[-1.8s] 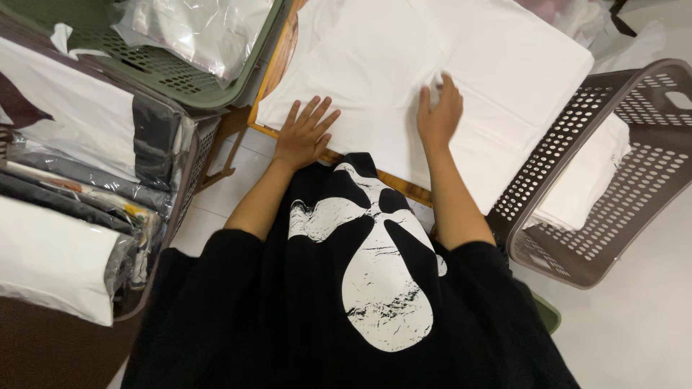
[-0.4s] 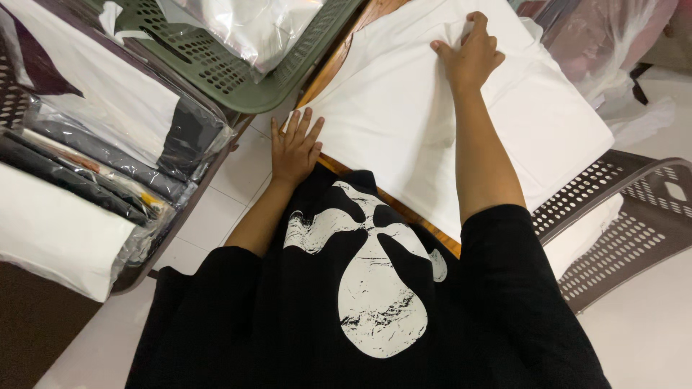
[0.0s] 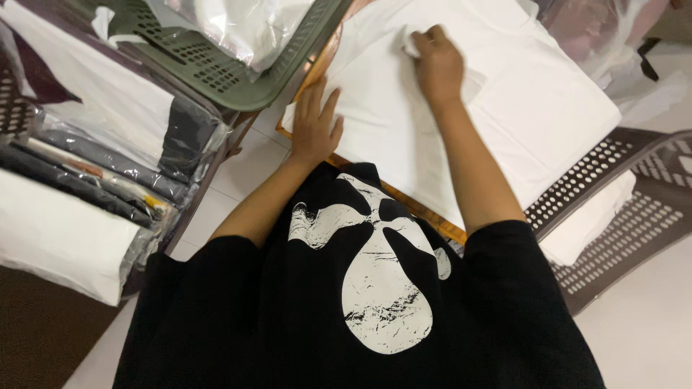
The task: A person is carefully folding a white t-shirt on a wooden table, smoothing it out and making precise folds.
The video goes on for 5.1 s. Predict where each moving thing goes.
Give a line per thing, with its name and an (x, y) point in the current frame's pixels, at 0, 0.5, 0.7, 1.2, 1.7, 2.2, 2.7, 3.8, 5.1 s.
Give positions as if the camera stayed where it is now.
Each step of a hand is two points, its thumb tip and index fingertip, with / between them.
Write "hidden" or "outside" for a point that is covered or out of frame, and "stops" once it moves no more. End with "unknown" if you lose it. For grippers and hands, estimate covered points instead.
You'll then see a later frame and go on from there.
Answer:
white t-shirt: (465, 108) (474, 127) (478, 127) (470, 127) (469, 132) (467, 136) (454, 131) (454, 140) (427, 121)
left hand: (341, 114)/(339, 87) (382, 70)/(380, 75) (381, 69)/(368, 72) (369, 94)/(366, 92) (328, 105)/(338, 108) (386, 130)/(397, 105) (375, 117)/(382, 83) (386, 168)/(396, 141) unknown
right hand: (407, 49)/(413, 34) (414, 113)/(432, 81) (439, 108)/(447, 93) (430, 148)/(426, 144) (403, 165)/(404, 161) (402, 154)/(424, 129) (457, 189)/(484, 178) (484, 236)/(510, 228) (577, 126)/(580, 118)

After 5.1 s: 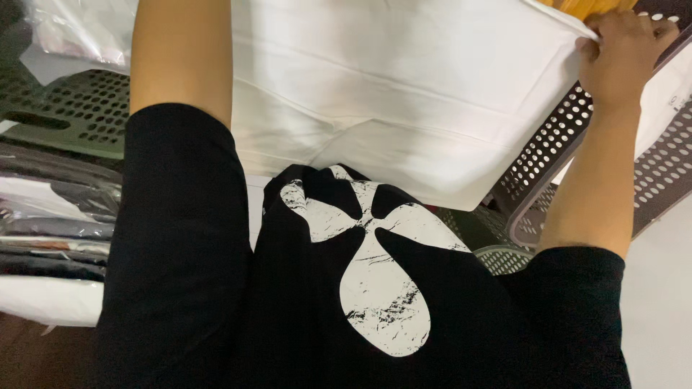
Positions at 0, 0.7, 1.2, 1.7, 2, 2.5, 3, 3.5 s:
white t-shirt: (378, 92) (366, 140) (355, 196) (339, 188) (338, 181) (337, 177) (338, 182) (327, 179)
right hand: (584, 42)/(587, 28) (569, 183)/(561, 168) (509, 238)/(501, 216) (478, 248)/(467, 230) (476, 250)/(463, 235) (461, 249)/(449, 232) (436, 253)/(449, 224) (408, 189)/(416, 168)

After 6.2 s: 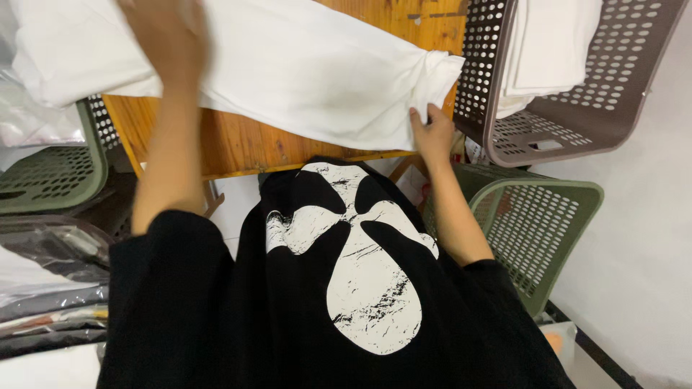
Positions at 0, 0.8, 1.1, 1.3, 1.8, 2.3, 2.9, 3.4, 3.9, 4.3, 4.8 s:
white t-shirt: (254, 59) (239, 64) (245, 57) (243, 59) (247, 67) (242, 64) (242, 51) (242, 52) (252, 49) (257, 67) (254, 80)
right hand: (414, 108)/(426, 121) (443, 53)/(453, 74) (489, 50)/(481, 62) (473, 72)/(473, 71) (426, 143)/(424, 135) (432, 78)/(445, 49) (387, 85)/(411, 51) (390, 97)/(421, 69) (395, 100)/(432, 71) (411, 96)/(440, 69) (402, 104)/(443, 75)

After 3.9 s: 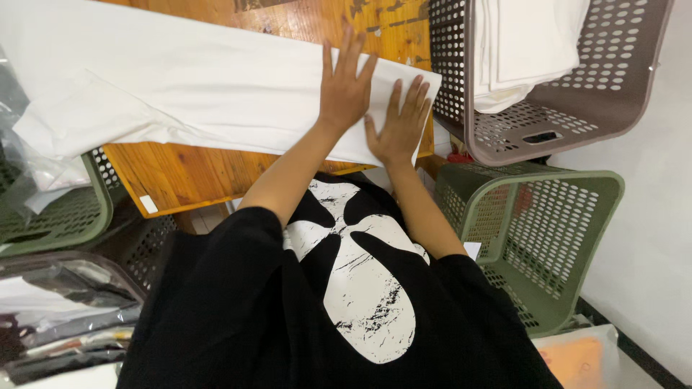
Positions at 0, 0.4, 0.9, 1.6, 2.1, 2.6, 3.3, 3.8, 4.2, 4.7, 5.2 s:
white t-shirt: (216, 84) (229, 99) (224, 112) (218, 121) (180, 128) (164, 129) (183, 121) (181, 118) (185, 118) (227, 119) (234, 126)
left hand: (360, 71)/(370, 54) (335, 110)/(329, 75) (174, 108)/(139, 86) (182, 176)/(161, 166) (117, 193)/(108, 188) (82, 164)/(74, 154) (77, 136)/(80, 145) (70, 148)/(42, 136) (59, 157)/(31, 138) (129, 157)/(98, 150) (137, 170)/(114, 150)
right hand: (367, 112)/(398, 80) (382, 107)/(406, 77) (371, 117)/(407, 84) (375, 138)/(380, 101) (172, 194)/(141, 166) (132, 143)/(125, 139) (144, 144)/(148, 128) (165, 140)/(172, 115) (244, 121)/(251, 89) (316, 142)/(331, 112) (222, 180)/(202, 154)

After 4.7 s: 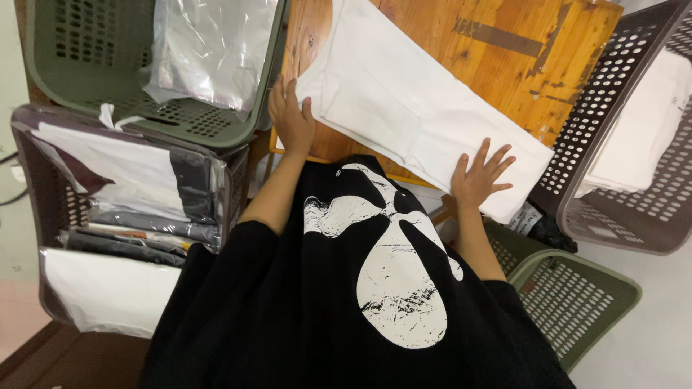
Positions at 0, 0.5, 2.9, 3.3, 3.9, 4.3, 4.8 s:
white t-shirt: (411, 108) (428, 116) (446, 110) (449, 115) (450, 111) (443, 108) (458, 126)
left hand: (311, 99)/(294, 82) (326, 113)/(327, 89) unknown
right hand: (463, 157)/(489, 140) (380, 152)/(381, 125) (471, 138)/(488, 119) (520, 209)/(518, 206) (518, 217)/(518, 217) (526, 204)/(529, 197) (561, 175)/(585, 168)

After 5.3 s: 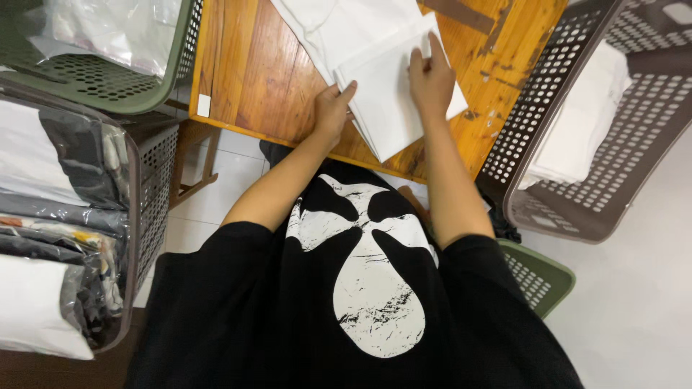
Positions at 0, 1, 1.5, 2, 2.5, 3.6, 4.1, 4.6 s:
white t-shirt: (373, 59) (367, 45) (354, 20) (354, 39) (359, 61) (370, 74) (370, 72) (363, 71)
left hand: (358, 84)/(361, 85) (347, 88)/(343, 81) (315, 26)/(289, 3) (366, 90)/(359, 50) (422, 80)/(431, 44) (375, 146)/(375, 130) (372, 147)/(387, 121) (384, 129)/(389, 96)
right hand: (420, 51)/(435, 32) (426, 52)/(433, 34) outside (404, 99)/(420, 70) (448, 113)/(475, 91) (400, 159)/(404, 147) (422, 155)/(434, 131) (460, 139)/(467, 141)

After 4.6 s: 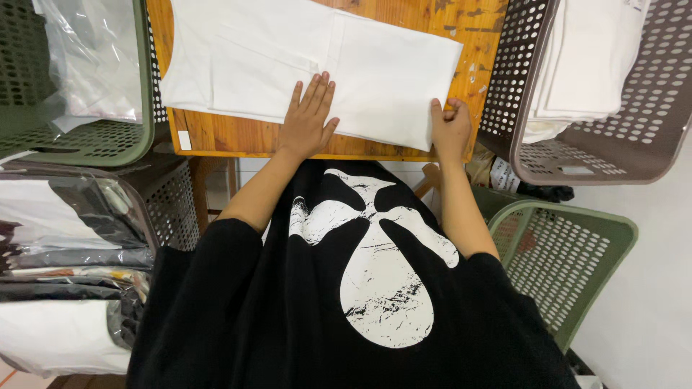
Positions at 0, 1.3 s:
left hand: (339, 119)/(335, 85) (246, 72)/(233, 53)
right hand: (436, 105)/(446, 105) (314, 109)/(333, 81)

